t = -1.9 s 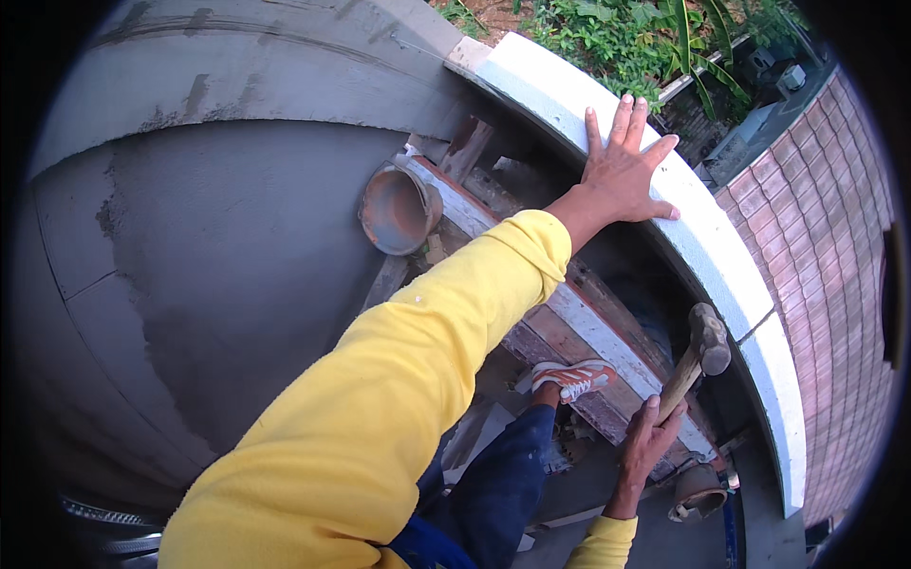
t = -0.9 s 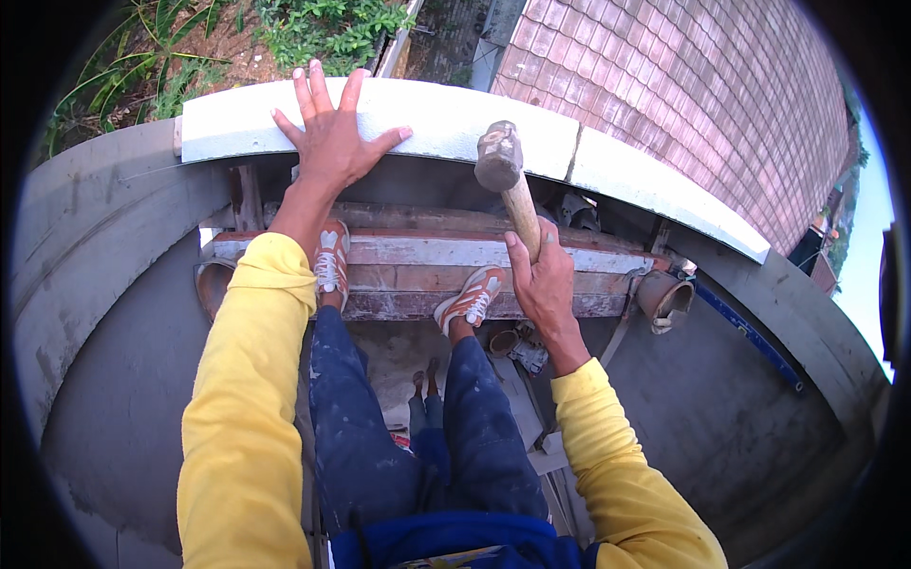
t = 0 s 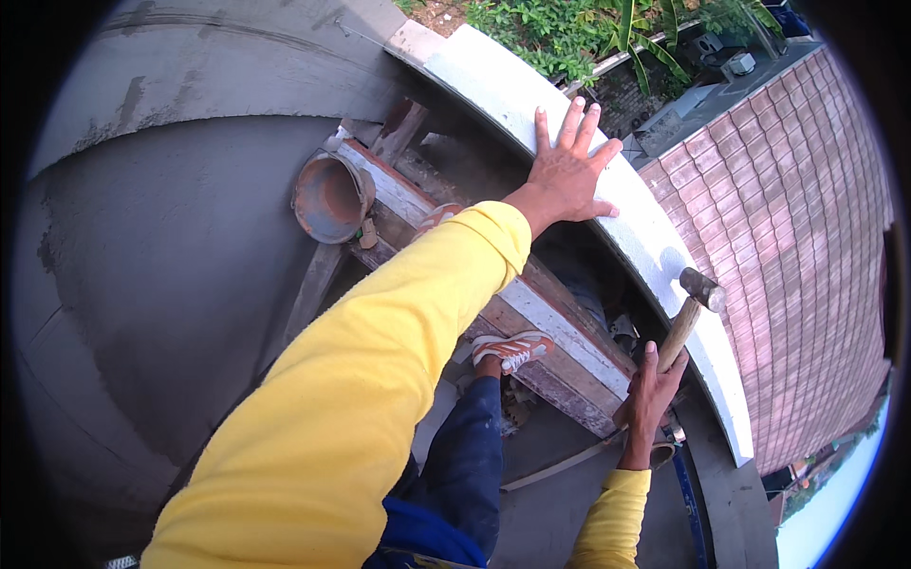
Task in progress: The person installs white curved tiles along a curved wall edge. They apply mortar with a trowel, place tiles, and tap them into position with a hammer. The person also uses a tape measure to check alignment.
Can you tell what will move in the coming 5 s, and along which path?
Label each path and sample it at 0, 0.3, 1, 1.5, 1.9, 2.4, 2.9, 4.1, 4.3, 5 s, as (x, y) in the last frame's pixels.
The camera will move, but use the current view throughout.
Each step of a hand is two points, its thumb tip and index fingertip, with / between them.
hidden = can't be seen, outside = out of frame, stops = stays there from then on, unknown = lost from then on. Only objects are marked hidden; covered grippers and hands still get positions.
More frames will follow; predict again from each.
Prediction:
wooden-handled hammer: (685, 321) (623, 77) (439, 17) outside (672, 266) (640, 293) (636, 295) (560, 358) (612, 315) (584, 371)
left hand: (612, 211)/(617, 143) (623, 213)/(624, 150) (632, 201)/(638, 150) (631, 212)/(636, 152) (618, 212)/(623, 145) (593, 203)/(601, 133) (589, 198)/(598, 128) (603, 201)/(608, 129) (604, 210)/(616, 137) (617, 230)/(624, 156)
right hand: (654, 343)/(664, 344) (641, 125)/(663, 117) (451, 15)/(461, 10) (494, 11)/(518, 1) (639, 290)/(664, 283) (609, 309)/(630, 305) (607, 310)/(624, 308) (536, 388)/(556, 379) (585, 351)/(609, 342) (559, 390)/(570, 382)

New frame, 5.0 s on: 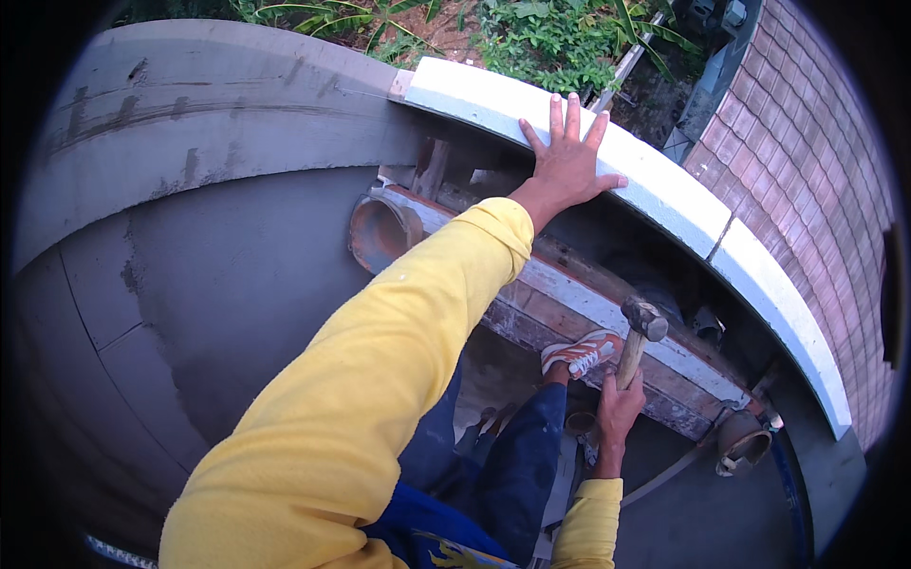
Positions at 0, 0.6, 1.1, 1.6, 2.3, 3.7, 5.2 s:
wooden-handled hammer: (635, 346) (642, 332) (521, 90) (504, 103) (678, 293) (461, 272) (461, 272)
left hand: (622, 185)/(600, 113) (628, 184)/(604, 114) (617, 164)/(601, 112) (623, 162)/(615, 117) (628, 181)/(604, 114) (479, 428)/(473, 397) (429, 297)/(414, 300)
right hand: (612, 371)/(624, 362) (623, 356)/(634, 351) (539, 131)/(575, 112) (535, 133)/(569, 120) (661, 311)/(671, 312) (482, 309)/(488, 316) (517, 282)/(501, 262)

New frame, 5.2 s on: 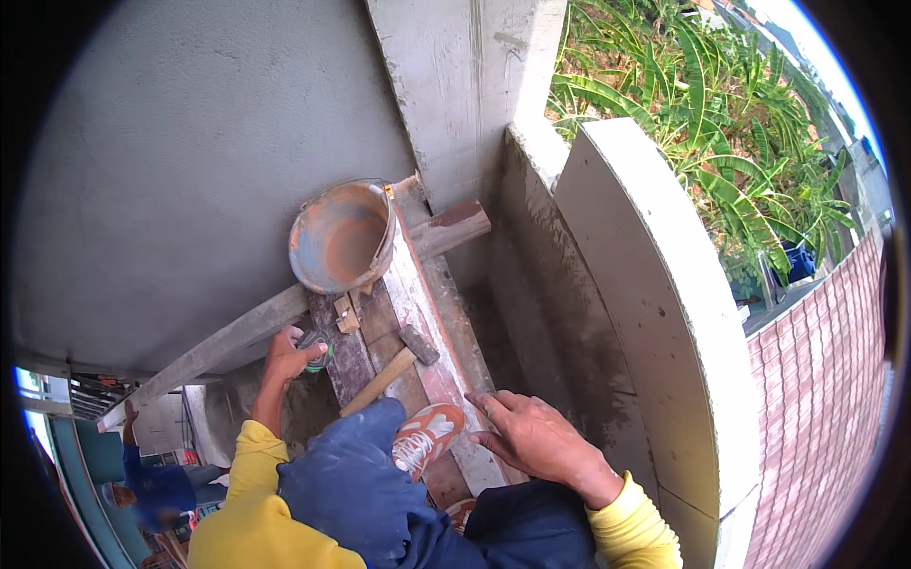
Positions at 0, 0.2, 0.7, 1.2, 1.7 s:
green and black tape measure: (313, 353) (378, 387) (523, 401) (575, 450) (574, 457)
left hand: (324, 350)/(303, 337) (383, 400)/(386, 363) (505, 445)/(558, 396) (558, 453)/(570, 416) (558, 468)/(586, 444)
right hand: (480, 438)/(477, 398) (457, 433)/(462, 370) (527, 407)/(507, 362) (551, 484)/(635, 402) (577, 469)/(574, 433)

